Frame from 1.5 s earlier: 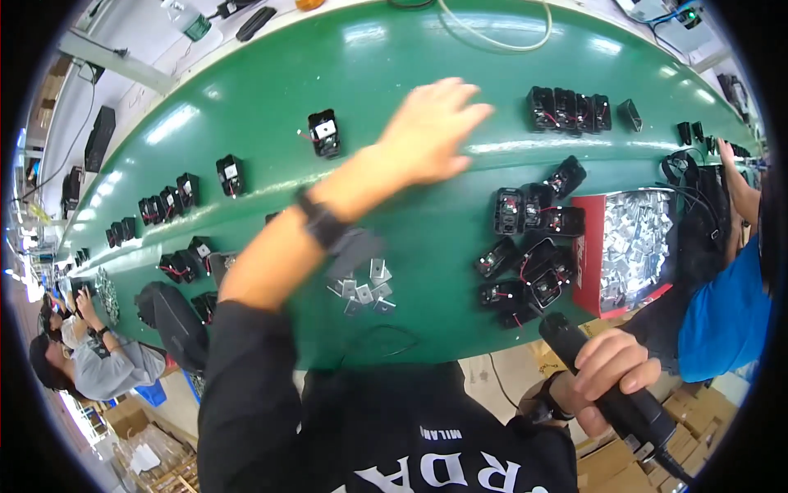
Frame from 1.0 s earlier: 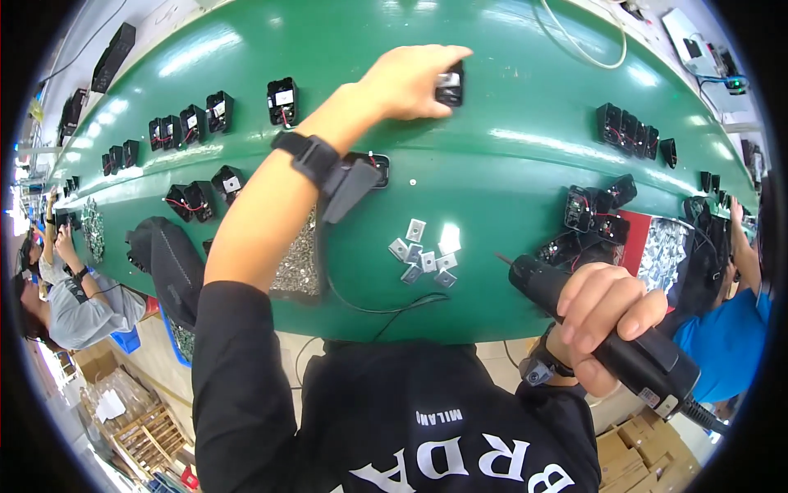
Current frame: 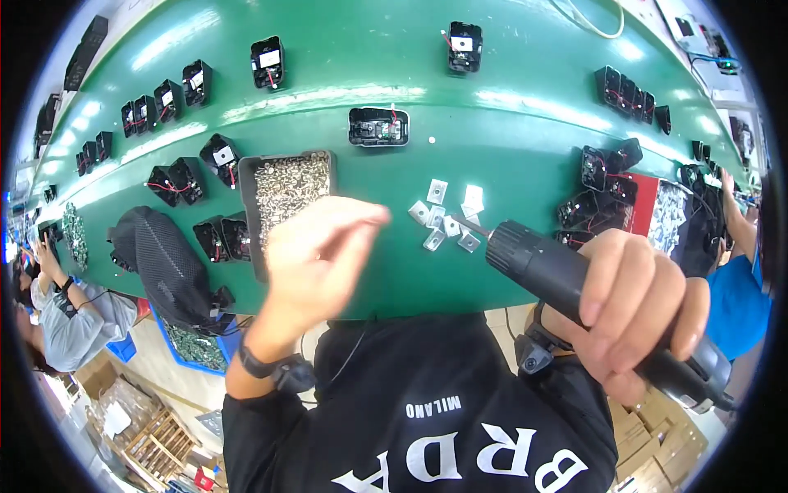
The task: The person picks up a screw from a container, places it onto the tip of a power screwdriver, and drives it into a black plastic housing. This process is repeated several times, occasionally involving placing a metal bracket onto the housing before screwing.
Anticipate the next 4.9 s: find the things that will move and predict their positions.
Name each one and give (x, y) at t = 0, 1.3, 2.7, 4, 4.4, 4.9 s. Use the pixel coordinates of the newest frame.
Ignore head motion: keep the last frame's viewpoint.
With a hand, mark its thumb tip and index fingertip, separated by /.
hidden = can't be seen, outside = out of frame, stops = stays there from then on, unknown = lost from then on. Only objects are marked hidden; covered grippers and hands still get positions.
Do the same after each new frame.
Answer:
black power screwdriver: (603, 308) (605, 270) (609, 269) hidden hidden hidden
black plastic housing: (464, 47) (464, 47) (464, 47) (419, 19) (425, 28) (415, 36)
left hand: (355, 222)/(370, 211) (429, 212)/(452, 168) (447, 210)/(459, 169) (449, 72)/(463, 13) (430, 81)/(447, 30) (424, 80)/(439, 32)
right hand: (594, 388)/(670, 347) (594, 351)/(678, 308) (598, 346)/(679, 301) unknown

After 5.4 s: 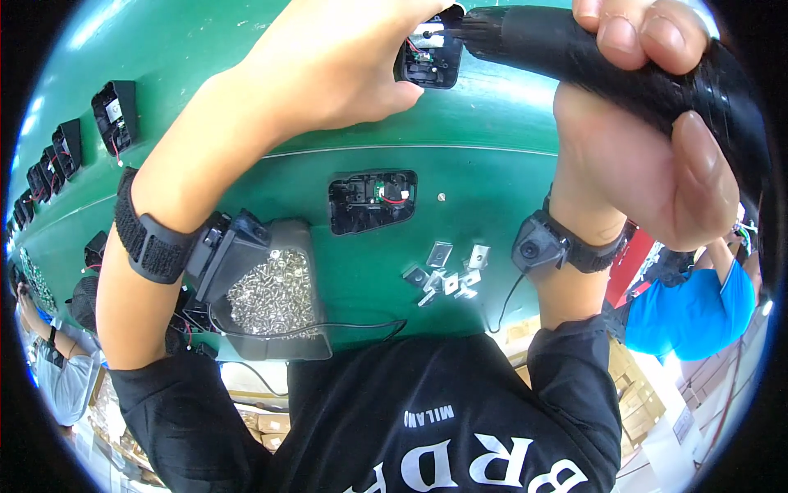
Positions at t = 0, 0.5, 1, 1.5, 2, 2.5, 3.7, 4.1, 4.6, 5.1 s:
black power screwdriver: hidden hidden hidden hidden hidden hidden (507, 313) (476, 281) (416, 344) (453, 338)
black plastic housing: (431, 49) (430, 48) (427, 50) (420, 49) (409, 50) (386, 52) (370, 149) (384, 480) stops
left hand: (436, 86)/(482, 1) (417, 75)/(443, 4) (411, 74)/(437, 3) (409, 73)/(430, 5) (404, 75)/(424, 4) (389, 75)/(410, 7) (414, 164)/(446, 50) (654, 467)/(636, 440) outside/(533, 480) (502, 424)/(486, 411)

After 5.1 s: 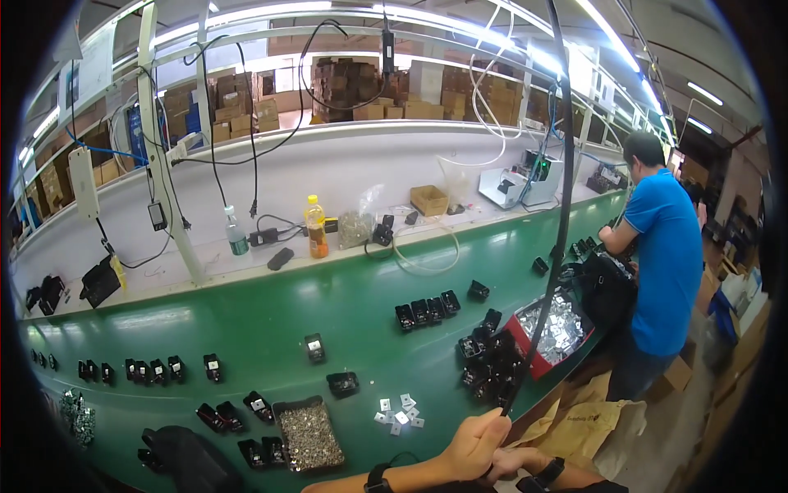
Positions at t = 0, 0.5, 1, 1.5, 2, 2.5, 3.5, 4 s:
black power screwdriver: (437, 423) (450, 397) (461, 370) (439, 363) (447, 344) (437, 336) (435, 354) (433, 351)
square metal bracket: (385, 404) (385, 404) (385, 404) (385, 404) (385, 404) (384, 389) (376, 306) (373, 305)
left hand: (503, 417)/(499, 433) (544, 418)/(540, 413) (387, 372)/(381, 356) (400, 363)/(390, 347) (338, 401)/(339, 384) (376, 397)/(385, 387) (369, 308)/(369, 304) (369, 307)/(368, 303)
right hand: (479, 482)/(462, 475) (500, 441)/(506, 430) (447, 389)/(440, 359) (426, 366)/(431, 352) (434, 356)/(441, 336) (432, 370)/(444, 328) (428, 384)/(434, 348) (427, 380)/(433, 346)

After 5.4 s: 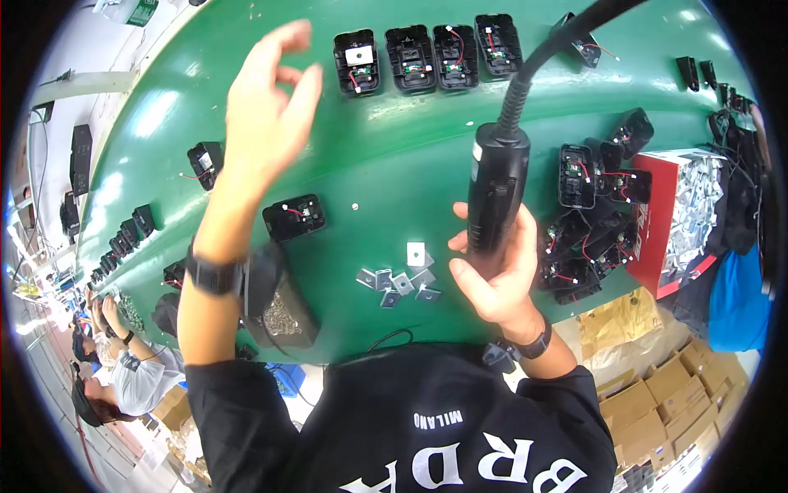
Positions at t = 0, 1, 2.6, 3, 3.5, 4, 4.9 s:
black power screwdriver: (495, 197) (507, 187) (499, 198) (499, 198) (500, 196) (508, 193) (526, 212)
black plastic housing: (357, 63) (357, 63) hidden hidden hidden (319, 83) (280, 107)
black plastic housing: (410, 59) (410, 59) (410, 59) (372, 69) (365, 71) (330, 76) (330, 76)
square metal bracket: (358, 55) hidden hidden hidden hidden (314, 78) (279, 98)
square metal bracket: (366, 279) (361, 265) (376, 60) (372, 60) (363, 61) (327, 67) (327, 67)
left hand: (318, 84)/(315, 44) (357, 275)/(351, 266) (364, 61)/(368, 54) (360, 64)/(357, 57) (350, 59)/(340, 42) (318, 93)/(310, 35) (376, 282)/(389, 267)
right hand: (449, 265)/(497, 189) (459, 253)/(506, 180) (456, 265)/(499, 191) (456, 262)/(497, 189) (457, 262)/(499, 190) (462, 256)/(499, 182) (490, 228)/(505, 186)

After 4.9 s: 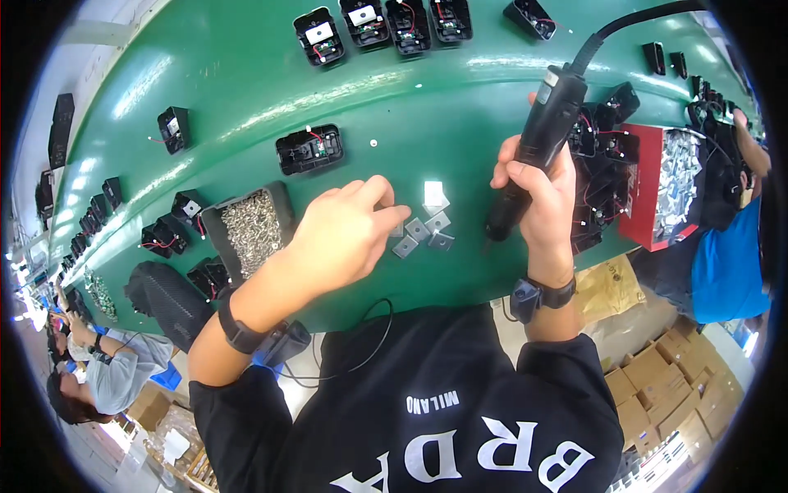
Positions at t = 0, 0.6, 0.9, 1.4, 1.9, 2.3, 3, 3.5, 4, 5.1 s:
black power screwdriver: (538, 150) (529, 143) (546, 142) (446, 221) (609, 421) (647, 457) (460, 418) (274, 321) (315, 185) (245, 82)
small silver screw: hidden hidden hidden hidden (303, 247) (374, 296) (354, 245) (308, 188) (260, 144) (191, 126)
left hand: (382, 231)/(397, 214) (381, 238)/(395, 214) (276, 244)/(266, 228) (263, 238)/(251, 229) (290, 251)/(321, 231) (360, 275)/(386, 303) (330, 233)/(387, 247) (290, 178)/(344, 180) (234, 136)/(288, 134) (198, 108)/(277, 123)
right hand: (506, 164)/(518, 127) (505, 159)/(519, 104) (519, 154)/(535, 91) (422, 330)/outside unknown

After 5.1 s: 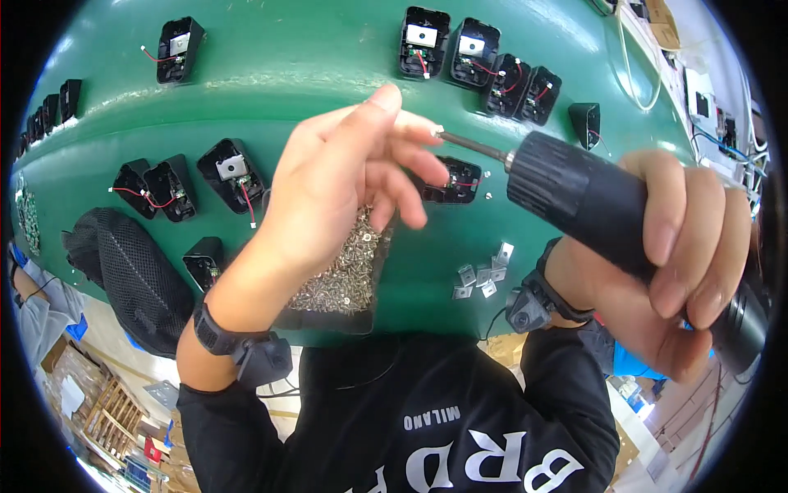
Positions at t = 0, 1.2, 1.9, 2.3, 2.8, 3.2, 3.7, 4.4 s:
black power screwdriver: (628, 234) (639, 341) (647, 372) (640, 369) (622, 371) (609, 376) (617, 354) (611, 375)
black plastic housing: (424, 43) (424, 43) (424, 43) (558, 107) (632, 167) (636, 182) (640, 201) (640, 201)
black plastic housing: (474, 53) (474, 53) (474, 53) (443, 68) (634, 176) (631, 193) (647, 210) (647, 210)
square metal bracket: (472, 46) (472, 46) (472, 46) (449, 54) (639, 172) (643, 187) (647, 206) (647, 206)
small silver screw: (438, 132) (499, 238) (585, 269) (612, 291) (611, 313) (592, 316) (584, 290) (595, 314)
left hand: (368, 76)/(444, 152) (441, 174)/(482, 208) (485, 205)/(475, 133) (419, 88)/(461, 21) (611, 177)/(643, 149) (616, 206)/(641, 173) (488, 154)/(531, 101) (462, 109)/(518, 55)

